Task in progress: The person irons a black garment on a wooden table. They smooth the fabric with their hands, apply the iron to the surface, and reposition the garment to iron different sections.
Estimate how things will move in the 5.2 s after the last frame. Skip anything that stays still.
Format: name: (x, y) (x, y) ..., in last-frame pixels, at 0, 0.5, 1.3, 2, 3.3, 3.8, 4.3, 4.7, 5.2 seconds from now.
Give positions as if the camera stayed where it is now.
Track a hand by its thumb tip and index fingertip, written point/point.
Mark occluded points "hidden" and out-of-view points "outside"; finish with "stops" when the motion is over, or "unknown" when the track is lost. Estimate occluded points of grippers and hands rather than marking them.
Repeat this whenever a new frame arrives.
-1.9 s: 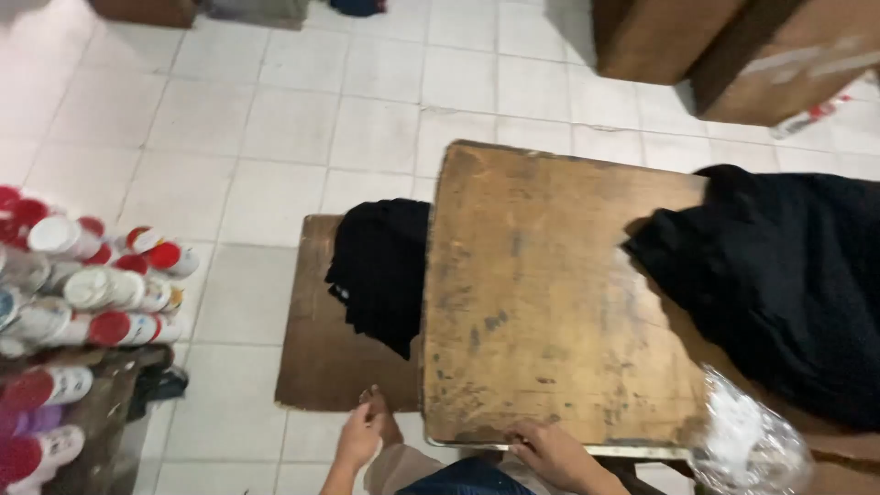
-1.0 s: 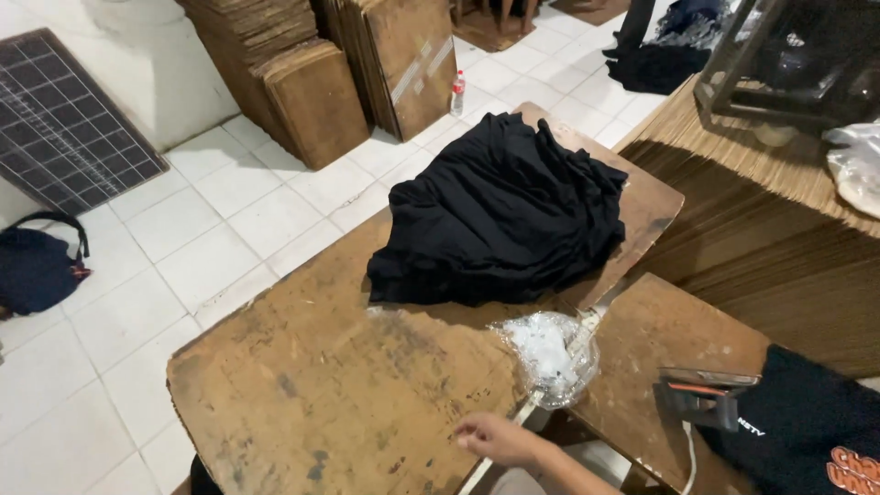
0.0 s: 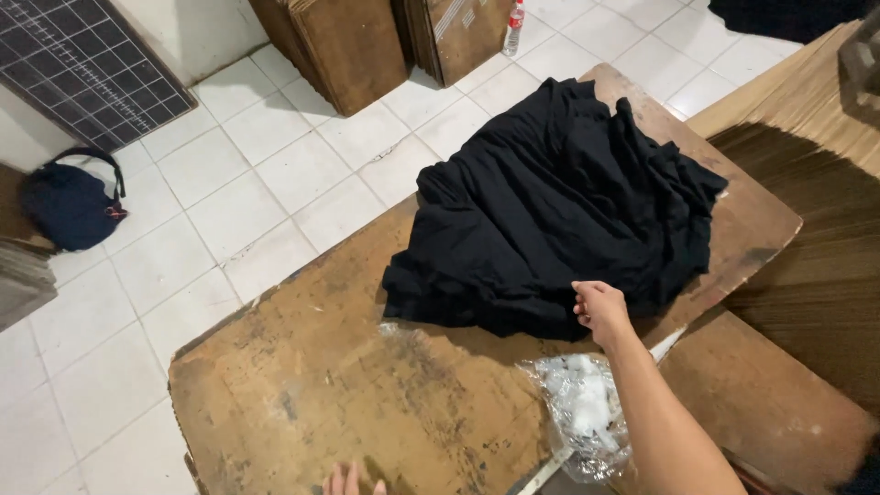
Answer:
black T-shirt: (550, 220) (553, 222) (520, 193) (394, 364) (108, 441) (288, 232) (325, 438) (392, 371) (385, 377)
left hand: (382, 459)/(364, 443) (418, 244)/(409, 234) (257, 195)/(263, 194) outside unknown
right hand: (577, 285)/(577, 288) (590, 285)/(592, 287) (659, 102)/(657, 122) outside/(392, 464) outside (376, 66)/(364, 85) unknown

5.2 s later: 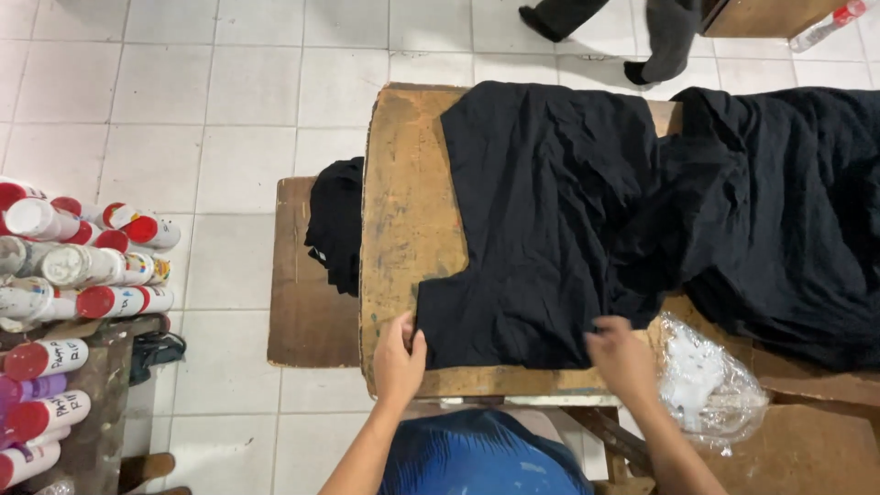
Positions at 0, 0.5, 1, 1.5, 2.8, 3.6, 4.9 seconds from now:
clothes iron: outside outside outside outside outside outside (428, 329)
left hand: (419, 333)/(411, 314) (412, 273)/(408, 274) (463, 289)/(456, 252) (468, 338)/(476, 298) (426, 400)/(433, 389) (464, 460)/(470, 445) (406, 348)/(370, 311)
right hand: (590, 340)/(596, 326) (492, 275)/(474, 245) (536, 292)/(537, 255) (582, 351)/(592, 364) unknown

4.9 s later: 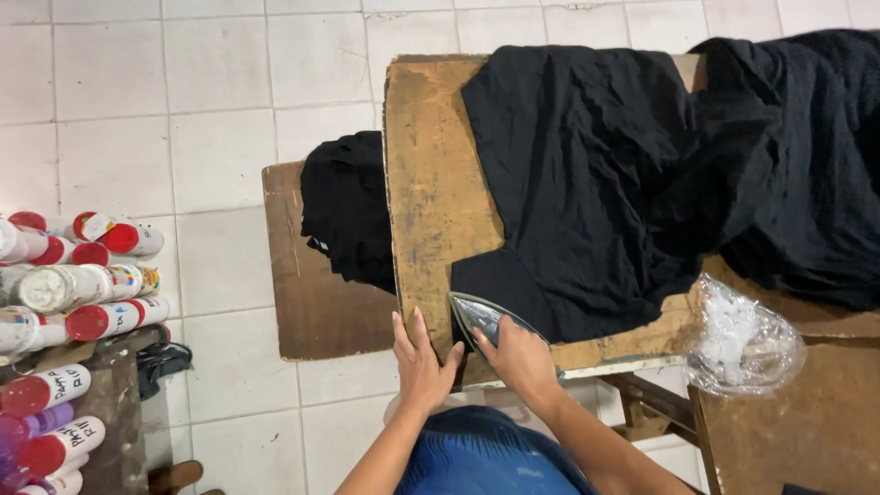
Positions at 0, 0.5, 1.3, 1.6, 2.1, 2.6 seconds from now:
clothes iron: (491, 326) (505, 334) (512, 348) (528, 367) (766, 471) (859, 468)
left hand: (460, 344)/(415, 309) (456, 348)/(417, 311) (455, 348)/(417, 312) (457, 352)/(420, 314) (478, 400)/(437, 377) (488, 371)/(462, 344)
right hand: (477, 334)/(505, 343) (501, 345)/(528, 355) (509, 363)/(532, 365) (519, 387)/(540, 380) (822, 460)/outside outside/(848, 468)

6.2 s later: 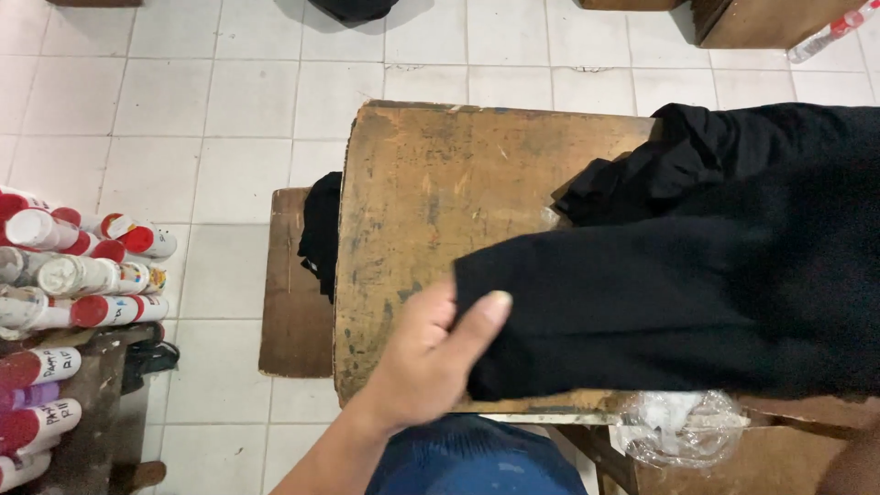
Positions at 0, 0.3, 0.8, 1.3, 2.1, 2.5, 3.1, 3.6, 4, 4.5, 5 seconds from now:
black T-shirt: (701, 296) (611, 267) (611, 269) (616, 266) (627, 257) (621, 261) (624, 265) (618, 260) (618, 267) stops
left hand: (503, 298)/(527, 301) (431, 313)/(423, 301) (436, 343)/(424, 331) (429, 351)/(414, 324) (490, 334)/(495, 297) (501, 360)/(493, 311) (497, 378)/(502, 338) (474, 371)/(463, 322) (453, 371)/(437, 322) (436, 318)/(430, 320) (414, 331)/(415, 322)
right hand: (793, 236)/(838, 250) (588, 262)/(591, 254) (589, 282)/(595, 261) (592, 291)/(605, 260) (597, 297)/(624, 258) (602, 299)/(623, 255) (505, 274)/(508, 262) (489, 357)/(482, 318) (470, 364)/(470, 318) (450, 359)/(454, 335) (459, 351)/(463, 334)

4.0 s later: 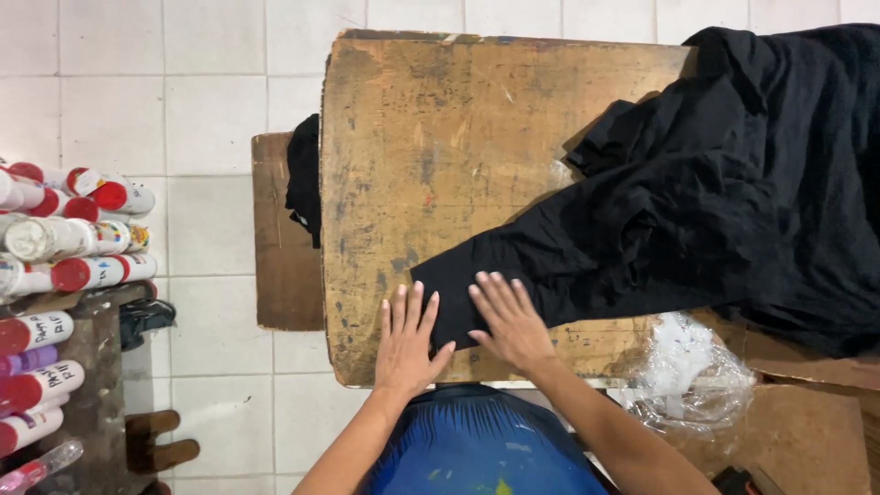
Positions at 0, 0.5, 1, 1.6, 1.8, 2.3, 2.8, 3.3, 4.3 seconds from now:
left hand: (453, 345)/(435, 294) (433, 290)/(428, 291) (411, 304)/(412, 293) (443, 315)/(442, 302) (445, 312)/(436, 298) (437, 306)/(425, 295) (434, 306)/(426, 292) (442, 311)/(438, 313) (452, 317)/(466, 306)
right hand: (471, 335)/(471, 288) (450, 330)/(453, 305) (460, 325)/(464, 306) (598, 258)/(619, 251) (613, 256)/(621, 251) (620, 249)/(629, 247) (633, 250)/(642, 249) (487, 339)/(489, 296) (499, 316)/(496, 308)

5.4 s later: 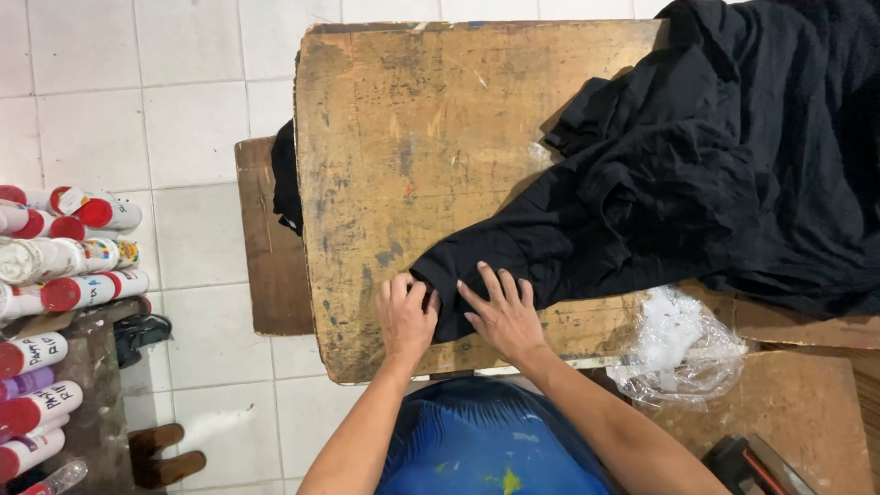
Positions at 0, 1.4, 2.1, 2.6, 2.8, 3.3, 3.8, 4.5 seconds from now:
left hand: (431, 291)/(422, 300) (474, 315)/(465, 272) (428, 340)/(389, 281) (435, 319)/(413, 265) (444, 330)/(433, 284) (404, 348)/(369, 306) (391, 416)/(363, 411) (400, 414)/(402, 400)
right hand: (467, 315)/(459, 284) (476, 319)/(477, 272) (431, 317)/(430, 269) (431, 332)/(435, 272) (462, 355)/(481, 299) (570, 457)/(571, 440) (719, 404)/(714, 392) (697, 413)/(691, 417)

